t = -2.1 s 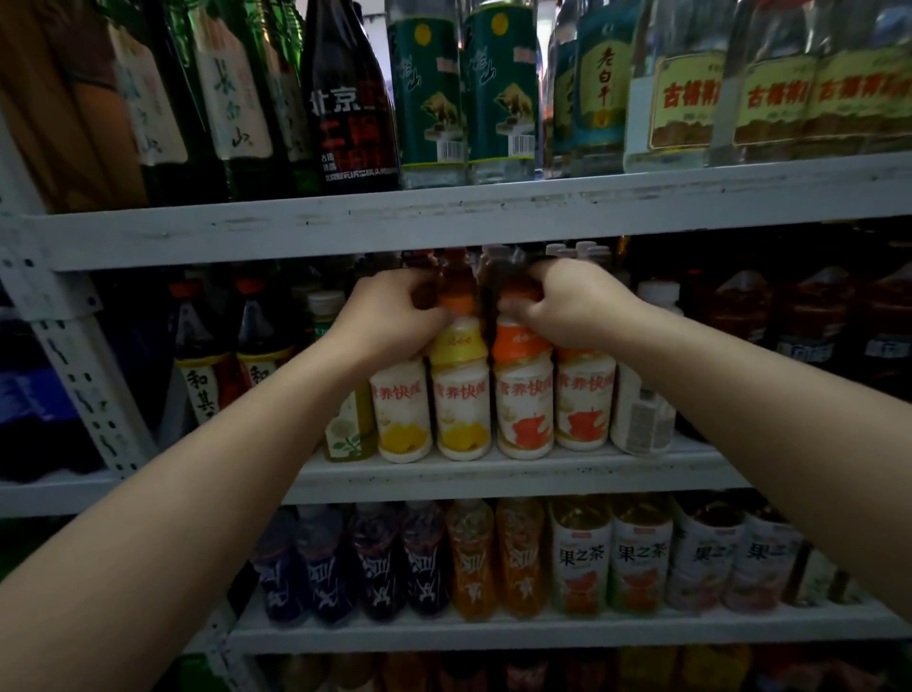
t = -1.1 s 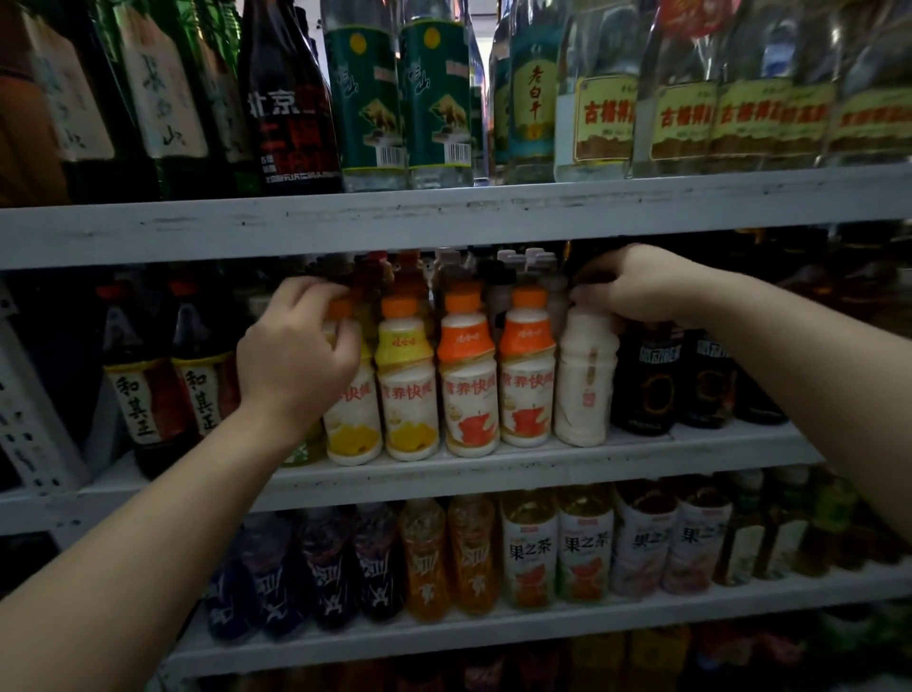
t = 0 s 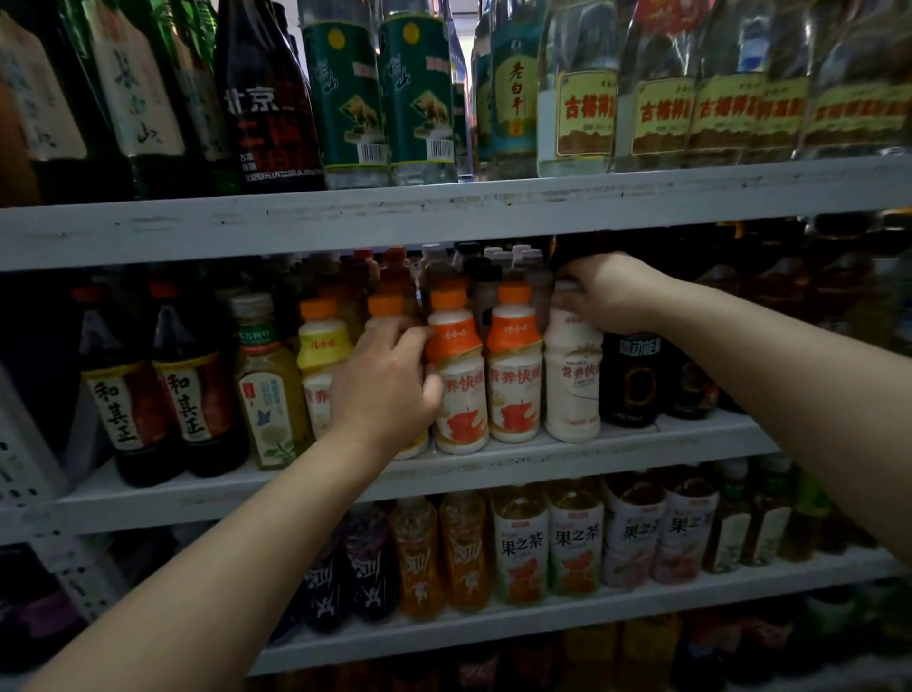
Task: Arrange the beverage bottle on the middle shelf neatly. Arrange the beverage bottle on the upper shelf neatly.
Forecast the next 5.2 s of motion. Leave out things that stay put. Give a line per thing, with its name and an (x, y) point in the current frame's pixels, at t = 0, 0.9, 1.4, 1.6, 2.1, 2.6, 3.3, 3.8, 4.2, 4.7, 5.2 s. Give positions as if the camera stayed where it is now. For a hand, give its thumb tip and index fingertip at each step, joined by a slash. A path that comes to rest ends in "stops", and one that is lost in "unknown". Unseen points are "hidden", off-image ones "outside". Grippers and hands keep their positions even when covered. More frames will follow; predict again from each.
left hand: (431, 366)/(425, 335) (373, 438)/(363, 414) (140, 521)/(150, 485) outside outside outside outside outside outside outside outside
right hand: (548, 294)/(551, 282) (528, 431)/(536, 407) (201, 522)/(216, 488) (27, 566)/(42, 529) outside outside outside outside outside outside outside

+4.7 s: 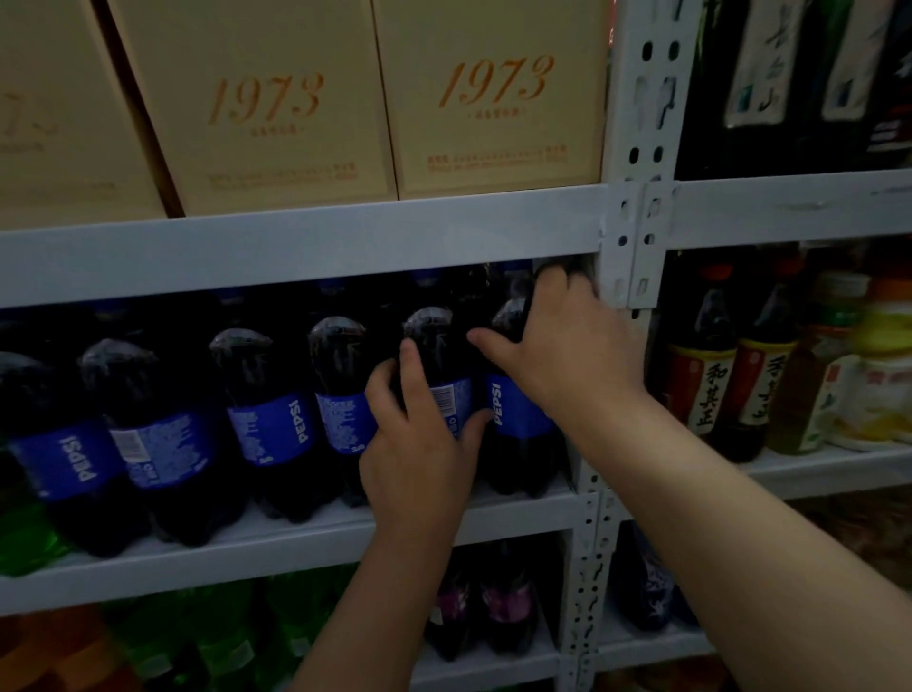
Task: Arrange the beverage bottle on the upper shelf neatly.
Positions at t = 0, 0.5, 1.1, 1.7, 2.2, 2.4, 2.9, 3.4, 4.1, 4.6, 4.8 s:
large Pepsi bottle: (437, 392) (447, 400) (444, 395) (445, 396) (450, 399) (456, 398) (452, 396) (448, 395) (438, 394) stops
large Pepsi bottle: (349, 407) (349, 407) (349, 407) (349, 407) (349, 407) (349, 407) (349, 407) (349, 407) (368, 408) stops
left hand: (494, 413)/(404, 346) (457, 337)/(414, 291) (457, 333)/(440, 314) (466, 336)/(435, 317) (465, 345)/(435, 304) (491, 352)/(415, 291) (481, 344)/(412, 289) (479, 337)/(414, 291) (398, 348)/(314, 306) (398, 351)/(322, 304) (381, 351)/(327, 302)
right hand: (473, 323)/(544, 283) (471, 340)/(541, 289) (511, 353)/(542, 284) (513, 353)/(540, 293) (509, 481)/(561, 410) (505, 486)/(562, 423) (474, 507)/(537, 447) (490, 481)/(553, 417) (361, 547)/(368, 488) (356, 532)/(378, 461) (364, 532)/(387, 463)

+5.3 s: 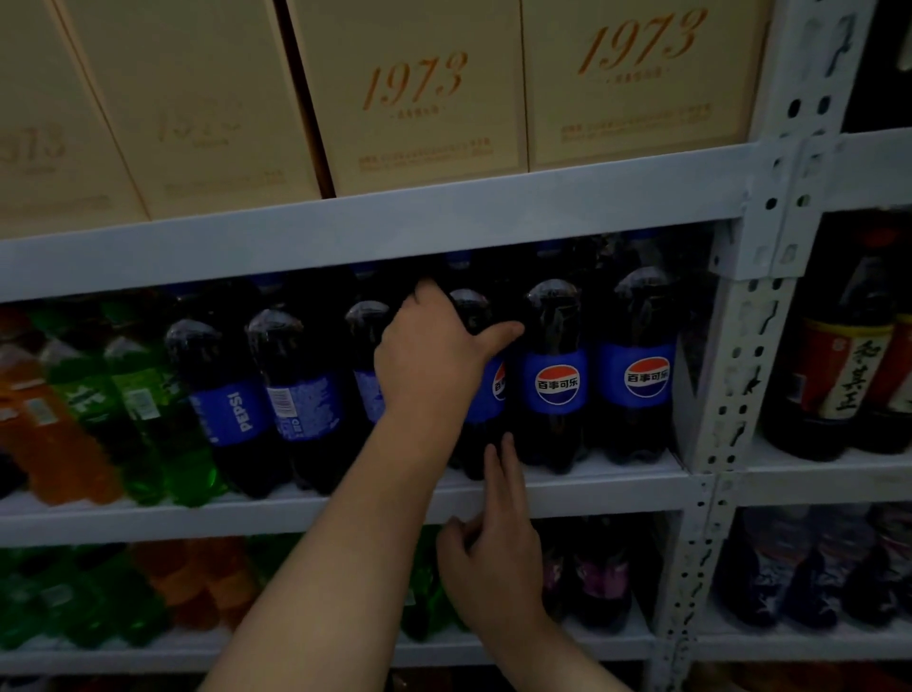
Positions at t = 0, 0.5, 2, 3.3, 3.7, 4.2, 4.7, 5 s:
large Pepsi bottle: (480, 378) (478, 379) (441, 375) stops
large Pepsi bottle: (378, 382) (378, 382) (393, 381) (379, 387) (365, 391) (347, 397) stops
left hand: (518, 319)/(436, 292) (508, 357)/(416, 287) (428, 419)/(356, 382) (397, 492)/(341, 458) (360, 484)/(355, 464) (339, 458)/(268, 426) (323, 478)/(267, 427) (324, 493)/(272, 442)
right hand: (451, 524)/(484, 440) (442, 501)/(500, 432) (449, 525)/(454, 468) (316, 327)/(336, 310) (301, 328)/(344, 323) (287, 346)/(305, 300) (223, 324)/(263, 308) (209, 326)/(259, 307)

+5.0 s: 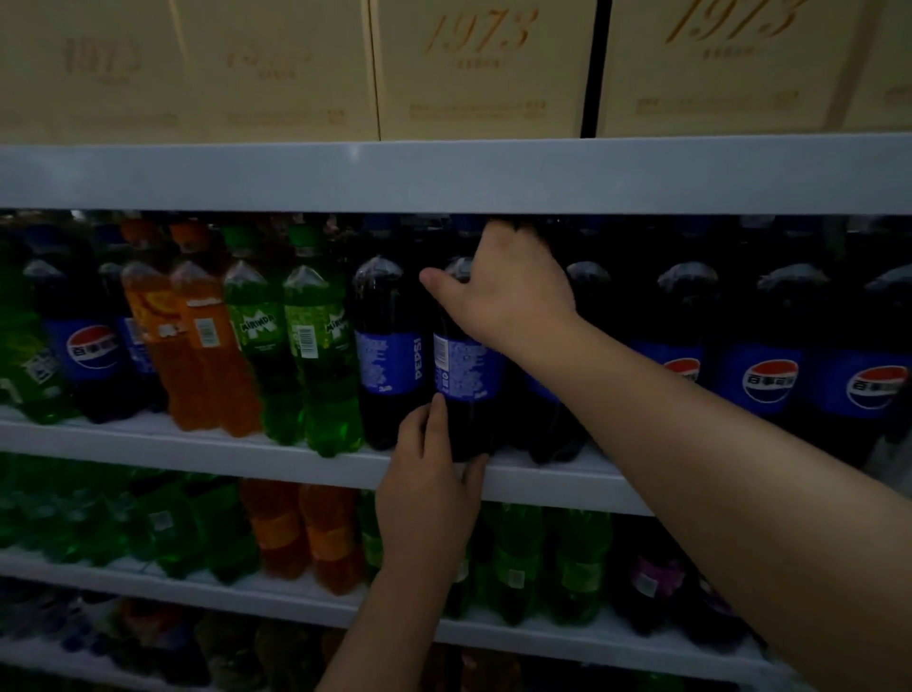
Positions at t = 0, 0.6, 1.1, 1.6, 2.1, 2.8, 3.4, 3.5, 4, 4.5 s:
green Mirinda bottle: (321, 342) (321, 342) (315, 341) (317, 340) (304, 337) (303, 362) stops
left hand: (482, 459)/(437, 398) (323, 337)/(286, 300) (342, 420)/(284, 370) (347, 418)/(288, 374) (357, 359)/(319, 317) (392, 286)/(369, 253) (372, 291)/(360, 247) (373, 294)/(360, 241) (412, 293)/(370, 242) (382, 302)/(357, 239)
right hand: (425, 265)/(471, 253) (435, 281)/(452, 284) (426, 288)/(444, 277) (423, 286)/(460, 253) (441, 299)/(468, 259) (428, 300)/(471, 277) (435, 296)/(473, 270) (435, 290)/(478, 261) (417, 302)/(474, 264) (416, 307)/(473, 259)

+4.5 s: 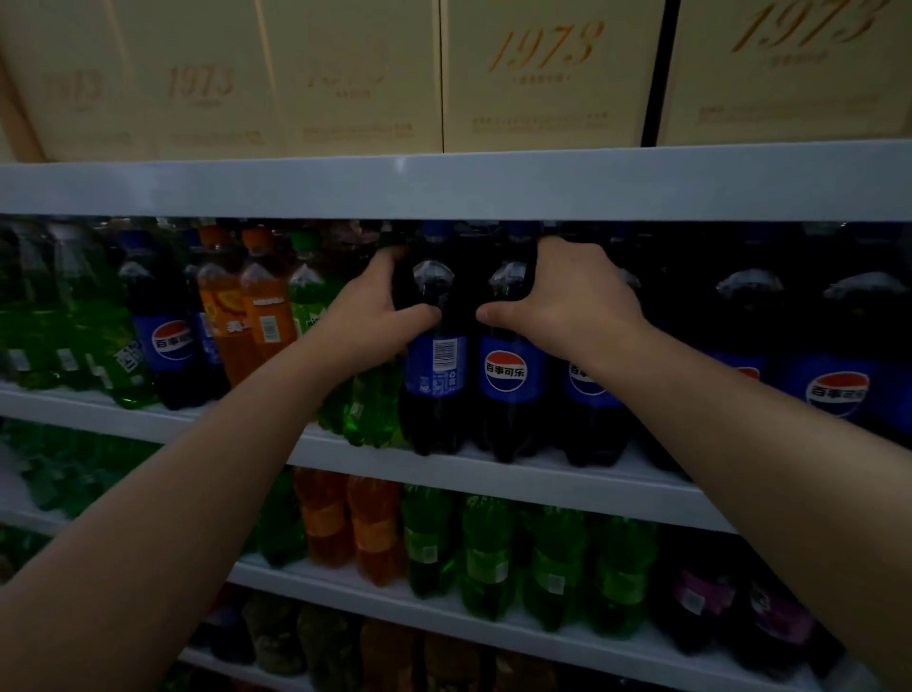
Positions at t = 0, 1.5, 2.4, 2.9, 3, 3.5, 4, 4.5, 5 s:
green Mirinda bottle: (373, 364) (373, 364) (363, 331) (317, 323) (317, 322) (310, 324) (330, 322) (340, 325) (349, 327)
left hand: (437, 304)/(415, 245) (464, 350)/(409, 249) (390, 421)/(345, 400) (370, 436)/(351, 422) (364, 435)/(351, 425) (338, 432)/(339, 394) (372, 399)/(344, 348) (357, 421)/(354, 392) (312, 393)/(291, 368)
right hand: (472, 309)/(526, 265) (489, 313)/(533, 258) (366, 352)/(362, 332) (343, 255)/(352, 273) (343, 248)/(351, 265) (294, 275)/(333, 267) (328, 263)/(350, 259) (321, 272)/(341, 246) (289, 242)/(311, 234)

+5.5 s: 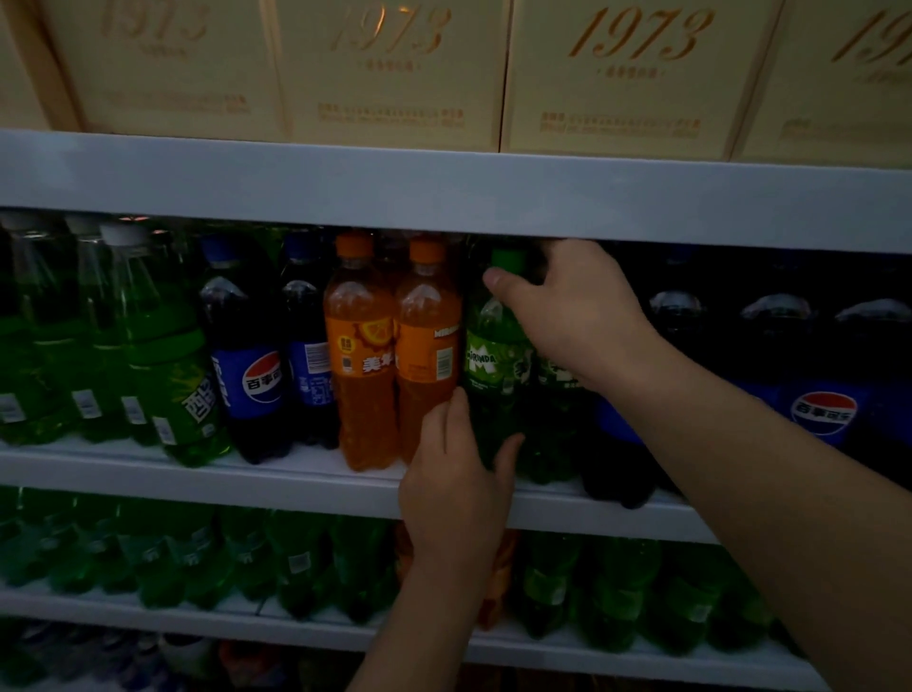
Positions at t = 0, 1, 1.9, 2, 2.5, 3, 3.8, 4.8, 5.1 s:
green Mirinda bottle: (497, 365) (475, 372) stops
left hand: (518, 439)/(459, 395) (399, 420)/(362, 400) (383, 426)/(320, 371) (380, 428)/(321, 373) (378, 424)/(332, 371) (289, 429)/(269, 397) (250, 336)/(179, 232) (232, 345)/(173, 217) (236, 343)/(177, 220)
right hand: (484, 261)/(496, 239) (417, 294)/(432, 265) (358, 307)/(410, 236) (376, 313)/(416, 236) (424, 309)/(409, 223) (319, 327)/(320, 282) (280, 263)/(284, 246) (264, 260)/(268, 234) (268, 257)/(267, 224)

